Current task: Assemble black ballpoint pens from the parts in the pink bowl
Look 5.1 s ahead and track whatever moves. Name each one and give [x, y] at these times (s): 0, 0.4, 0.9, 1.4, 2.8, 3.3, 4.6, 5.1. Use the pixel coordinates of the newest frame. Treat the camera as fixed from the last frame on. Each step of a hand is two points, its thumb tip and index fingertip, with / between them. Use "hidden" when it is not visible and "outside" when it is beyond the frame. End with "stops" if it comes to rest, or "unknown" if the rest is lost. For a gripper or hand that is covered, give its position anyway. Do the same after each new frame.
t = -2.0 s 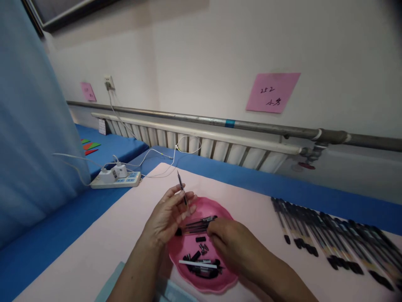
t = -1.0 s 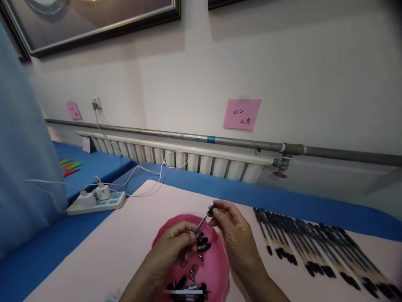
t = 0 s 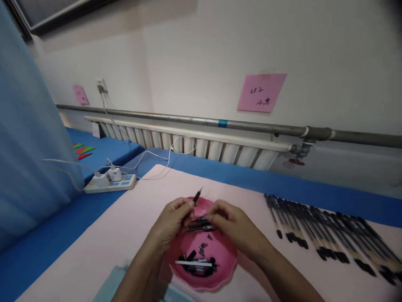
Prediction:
clear pen barrel with refill: [190, 208] [185, 210] [184, 211] [183, 210] [179, 208] [180, 208] [179, 203] [180, 204]
black rubber pen grip: [197, 196] [192, 195] [191, 194] [190, 194] [184, 190] stops
bunch of black pens: [199, 225] [199, 225] [199, 225] [192, 228] [192, 226] [200, 224] stops
left hand: [197, 201]/[193, 210] [192, 199]/[189, 207] [191, 199]/[188, 206] [190, 199]/[187, 206] [184, 195]/[185, 199] stops
right hand: [212, 222]/[208, 223] [215, 251]/[211, 261] [213, 241]/[209, 250] [205, 231]/[203, 237] [215, 228]/[211, 239] [222, 222]/[215, 229] [229, 247]/[226, 259] [222, 255]/[221, 263]

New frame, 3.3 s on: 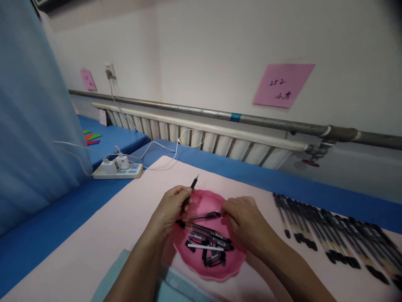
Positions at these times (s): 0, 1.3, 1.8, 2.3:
bunch of black pens: [207, 232] [207, 232] [207, 232] [207, 217]
right hand: [230, 217]/[222, 223] [236, 242]/[233, 253] [229, 249]/[228, 257] [227, 218]/[226, 226]

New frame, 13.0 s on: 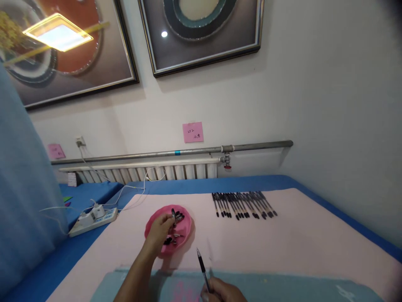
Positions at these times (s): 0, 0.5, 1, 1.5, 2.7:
clear and black pen cap: [173, 216] [187, 246] [188, 246] [191, 252] [190, 254]
left hand: [179, 219]/[177, 221] [187, 245]/[186, 245] [190, 248]/[186, 246] [196, 256]/[193, 256] [191, 250]/[191, 251]

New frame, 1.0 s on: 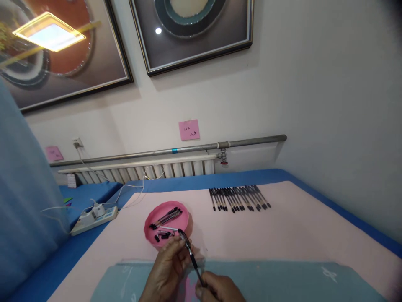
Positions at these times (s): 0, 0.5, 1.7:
left hand: [186, 239]/[183, 237] [191, 246]/[189, 246] [187, 241]/[187, 242]

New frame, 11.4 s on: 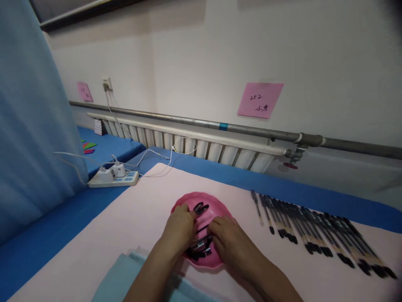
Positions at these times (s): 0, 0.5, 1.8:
left hand: [196, 222]/[198, 220] [197, 229]/[198, 222] [216, 221]/[212, 225]
right hand: [215, 235]/[210, 242] [216, 234]/[212, 243] [215, 209]/[217, 218]

